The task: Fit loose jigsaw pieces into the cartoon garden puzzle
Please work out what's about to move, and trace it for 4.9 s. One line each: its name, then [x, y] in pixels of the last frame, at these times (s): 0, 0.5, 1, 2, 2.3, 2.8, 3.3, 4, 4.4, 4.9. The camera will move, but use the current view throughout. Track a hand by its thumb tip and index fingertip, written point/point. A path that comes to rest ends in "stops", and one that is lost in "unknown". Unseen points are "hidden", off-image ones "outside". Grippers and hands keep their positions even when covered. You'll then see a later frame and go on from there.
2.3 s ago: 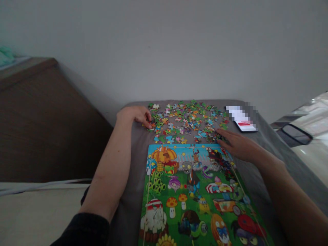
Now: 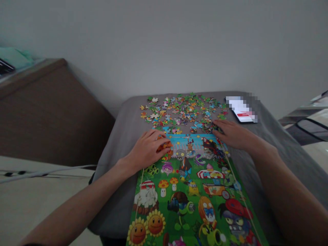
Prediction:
orange and red jigsaw piece: [166, 145] [166, 147] [166, 148] [168, 150] [160, 143] [161, 145] [158, 142] stops
left hand: [169, 149]/[169, 144] [168, 150]/[169, 145] [168, 151]/[169, 145] [166, 148]/[171, 147] [164, 145]/[165, 139] [164, 146]/[161, 146] [161, 143]/[160, 137] [161, 144]/[163, 136] [159, 139]/[163, 135] [151, 119]/[157, 116]

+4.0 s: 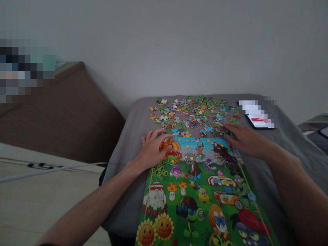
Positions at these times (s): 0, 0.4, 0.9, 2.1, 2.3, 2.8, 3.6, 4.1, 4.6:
left hand: [170, 145]/[172, 137] [168, 140]/[171, 137] [161, 120]/[166, 117] [156, 111]/[161, 110] [162, 119]/[165, 115] [157, 113]/[165, 113] [168, 104]/[169, 103] [182, 107]/[181, 106] [187, 111]/[184, 105]

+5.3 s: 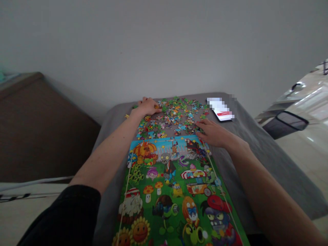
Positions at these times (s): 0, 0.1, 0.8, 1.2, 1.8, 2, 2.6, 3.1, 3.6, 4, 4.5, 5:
orange jigsaw piece: [157, 107] [156, 106] [143, 155] [141, 152] [142, 152] [142, 152] hidden hidden hidden hidden hidden hidden
blue and dark red jigsaw piece: hidden hidden hidden hidden hidden hidden hidden hidden [180, 129] [178, 131] [183, 131] [190, 137]
left hand: [162, 111]/[158, 111] [159, 108]/[156, 110] [142, 158]/[144, 159] [144, 159]/[146, 147] [147, 160]/[141, 132] [147, 159]/[140, 132] [151, 138]/[152, 130] [165, 129]/[163, 126] [149, 126]/[149, 127] [146, 133]/[148, 132] [148, 135]/[151, 134] [148, 135]/[150, 135]
right hand: [197, 131]/[192, 126] [197, 132]/[194, 126] [197, 132]/[194, 125] [197, 132]/[194, 126] [196, 132]/[194, 125] [197, 132]/[194, 126] [198, 128]/[196, 126] [196, 126]/[194, 126] [183, 131]/[180, 124] [179, 132]/[175, 128] [184, 128]/[180, 129] [189, 137]/[187, 138]

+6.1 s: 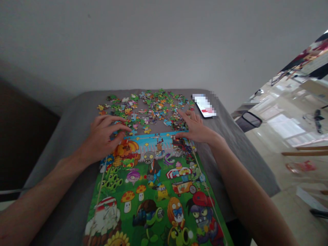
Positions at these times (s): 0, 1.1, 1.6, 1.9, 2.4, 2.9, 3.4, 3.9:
dark multicolored jigsaw piece: hidden hidden [175, 123] [175, 124] [175, 120] [185, 151] stops
right hand: [173, 135]/[175, 110] [186, 114]/[181, 108] [176, 125]/[174, 121] [175, 124]/[174, 121] [176, 123]/[175, 121] [187, 154]/[184, 153] stops

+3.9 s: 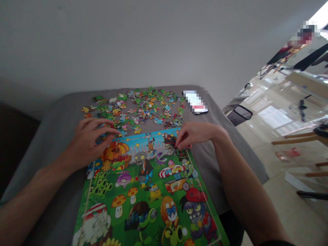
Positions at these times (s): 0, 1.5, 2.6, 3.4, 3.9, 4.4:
right hand: [179, 150]/[177, 151] [182, 146]/[171, 142] [180, 148]/[180, 148] [181, 149]/[180, 149] [183, 154]/[181, 154] [183, 154]/[182, 153]

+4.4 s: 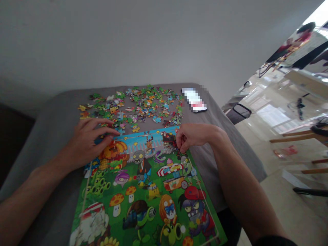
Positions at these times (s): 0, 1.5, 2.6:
left hand: [112, 135]/[117, 135] [117, 138]/[122, 128] [115, 115]/[117, 108]
right hand: [181, 153]/[181, 151] [165, 123]/[160, 119] [165, 125]/[162, 120]

